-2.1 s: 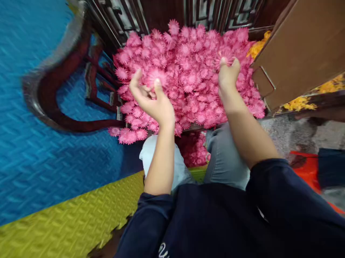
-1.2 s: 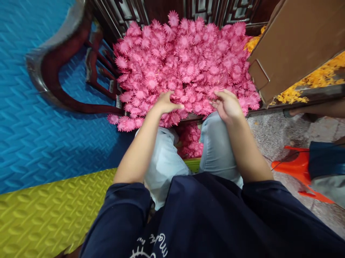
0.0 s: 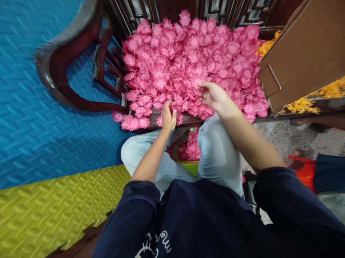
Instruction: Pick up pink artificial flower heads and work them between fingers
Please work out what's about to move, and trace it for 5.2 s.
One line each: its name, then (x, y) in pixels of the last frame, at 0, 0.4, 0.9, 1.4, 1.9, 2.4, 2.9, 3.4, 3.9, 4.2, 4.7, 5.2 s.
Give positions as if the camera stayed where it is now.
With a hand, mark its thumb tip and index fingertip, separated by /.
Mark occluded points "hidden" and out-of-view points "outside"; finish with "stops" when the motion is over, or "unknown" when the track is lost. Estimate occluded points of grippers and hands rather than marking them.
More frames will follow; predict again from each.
pink artificial flower head: hidden hidden hidden hidden (175, 94) (176, 95) (178, 96) (180, 94) (181, 94) stops
left hand: (175, 109)/(172, 101) (171, 111)/(167, 102) (169, 109)/(163, 103) (167, 110)/(168, 110) (174, 95)/(174, 97) (173, 96)/(172, 99) (175, 95)/(175, 98) (178, 91)/(177, 95) (178, 94)/(177, 93) (184, 97)/(177, 95) (182, 95)/(181, 95) (182, 95)/(181, 92)
right hand: (199, 85)/(202, 86) (182, 97)/(183, 95) (184, 89)/(185, 89) (177, 99)/(179, 97) (177, 95)/(178, 91) (176, 97)/(177, 93) (178, 95)/(181, 92) (181, 94)/(182, 89) (182, 94)/(183, 90) (183, 94)/(186, 93) stops

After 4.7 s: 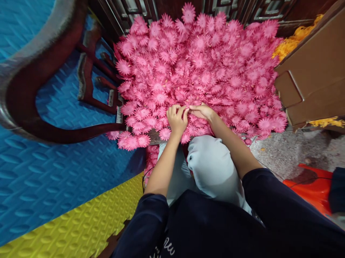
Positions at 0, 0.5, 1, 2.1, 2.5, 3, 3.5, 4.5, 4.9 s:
pink artificial flower head: (188, 108) (189, 107) (189, 109) (195, 106) (191, 95) (190, 106) (189, 111) (200, 114) (197, 113)
left hand: (188, 110)/(186, 108) (187, 110)/(186, 106) (185, 110)/(185, 111) (168, 110)/(169, 112) (170, 107)/(168, 107) (200, 121)/(195, 113) (196, 123)/(197, 116) (202, 123)/(205, 119) (199, 122)/(200, 120)
right hand: (189, 108)/(189, 105) (188, 109)/(191, 106) (189, 111)/(190, 105) (192, 103)/(196, 103) (191, 86)/(188, 89) (192, 91)/(180, 96) (194, 103)/(189, 108) (205, 100)/(190, 110) (206, 97)/(189, 105)

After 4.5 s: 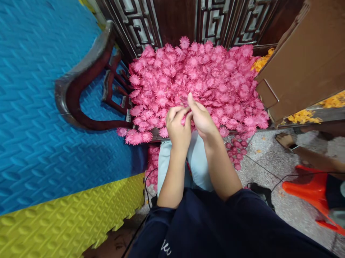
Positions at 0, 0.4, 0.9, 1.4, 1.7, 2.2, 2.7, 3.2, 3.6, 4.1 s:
pink artificial flower head: (187, 105) (186, 104) (177, 102) (178, 104) (180, 102) (180, 100) (181, 105) (178, 105) (176, 105) (174, 106)
left hand: (189, 112)/(191, 109) (187, 111)/(188, 110) (178, 109)/(178, 111) (180, 105)/(175, 101) (181, 105)/(180, 101) (180, 106)/(180, 101) (176, 107)/(180, 110) (177, 112)/(179, 110) (173, 111)/(175, 112) (171, 106)/(173, 109)
right hand: (187, 93)/(180, 102) (189, 92)/(180, 99) (181, 100)/(180, 104) (181, 104)/(183, 104) (183, 105)/(183, 103) (182, 105)/(183, 103) (182, 102)/(184, 106) (181, 101)/(184, 105) (180, 100)/(182, 106) (177, 104)/(181, 108)

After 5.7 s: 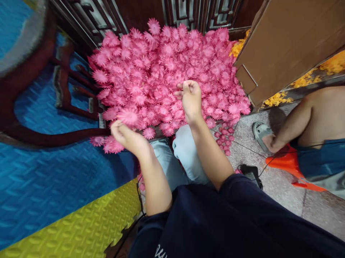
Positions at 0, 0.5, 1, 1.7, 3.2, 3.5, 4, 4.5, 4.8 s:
pink artificial flower head: (128, 118) (145, 110) (146, 112) (141, 115) (157, 115) (133, 123) (138, 120) (151, 118) (153, 118)
left hand: (121, 125)/(123, 122) (140, 115)/(142, 113) (143, 113)/(147, 116) (138, 112)/(143, 120) (145, 120)/(147, 124) (116, 130)/(120, 131) (141, 116)/(129, 114) (137, 121)/(143, 129) (149, 123)/(154, 128)
right hand: (176, 80)/(174, 81) (155, 96)/(158, 92) (145, 115)/(147, 111) (140, 119)/(140, 113) (161, 96)/(159, 101) (137, 112)/(142, 118) (142, 111)/(143, 114) (153, 105)/(155, 110) (156, 99)/(157, 107)

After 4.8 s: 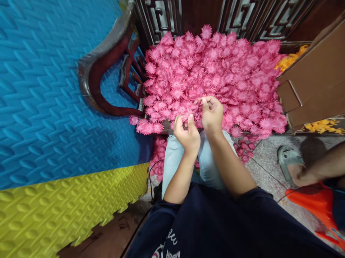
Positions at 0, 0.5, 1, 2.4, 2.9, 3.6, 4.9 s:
pink artificial flower head: (193, 111) (202, 98) (192, 102) (187, 106) (192, 107) (187, 106) (182, 110)
left hand: (190, 114)/(191, 120) (164, 99)/(155, 96) (186, 99)/(185, 97) (183, 101)/(185, 102) (192, 104)/(191, 105) (185, 105)/(185, 106) (167, 105)/(170, 109)
right hand: (201, 95)/(198, 103) (210, 90)/(208, 95) (197, 96)/(197, 99) (192, 104)/(192, 103) (191, 106)/(192, 106) (191, 105)/(190, 107) (189, 102)/(189, 109)

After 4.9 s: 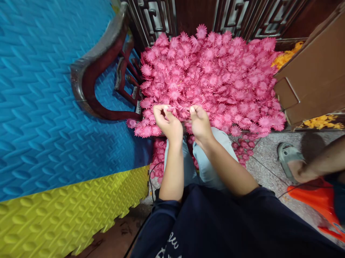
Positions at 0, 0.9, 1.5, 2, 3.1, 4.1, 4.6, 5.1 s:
pink artificial flower head: (181, 112) (174, 111) (182, 109) (181, 111) (162, 109) (173, 118) (176, 119) (181, 120)
left hand: (164, 108)/(168, 112) (170, 104)/(171, 109) (193, 114)/(181, 103) (173, 109)/(175, 113) (153, 103)/(152, 105) (182, 114)/(169, 107) (180, 120)/(177, 105) (180, 118)/(177, 105)
right hand: (187, 104)/(188, 111) (177, 109)/(181, 113) (182, 107)/(187, 109) (185, 103)/(188, 107) (211, 106)/(207, 102) (180, 120)/(175, 117) (176, 124)/(179, 124) (181, 118)/(184, 120)

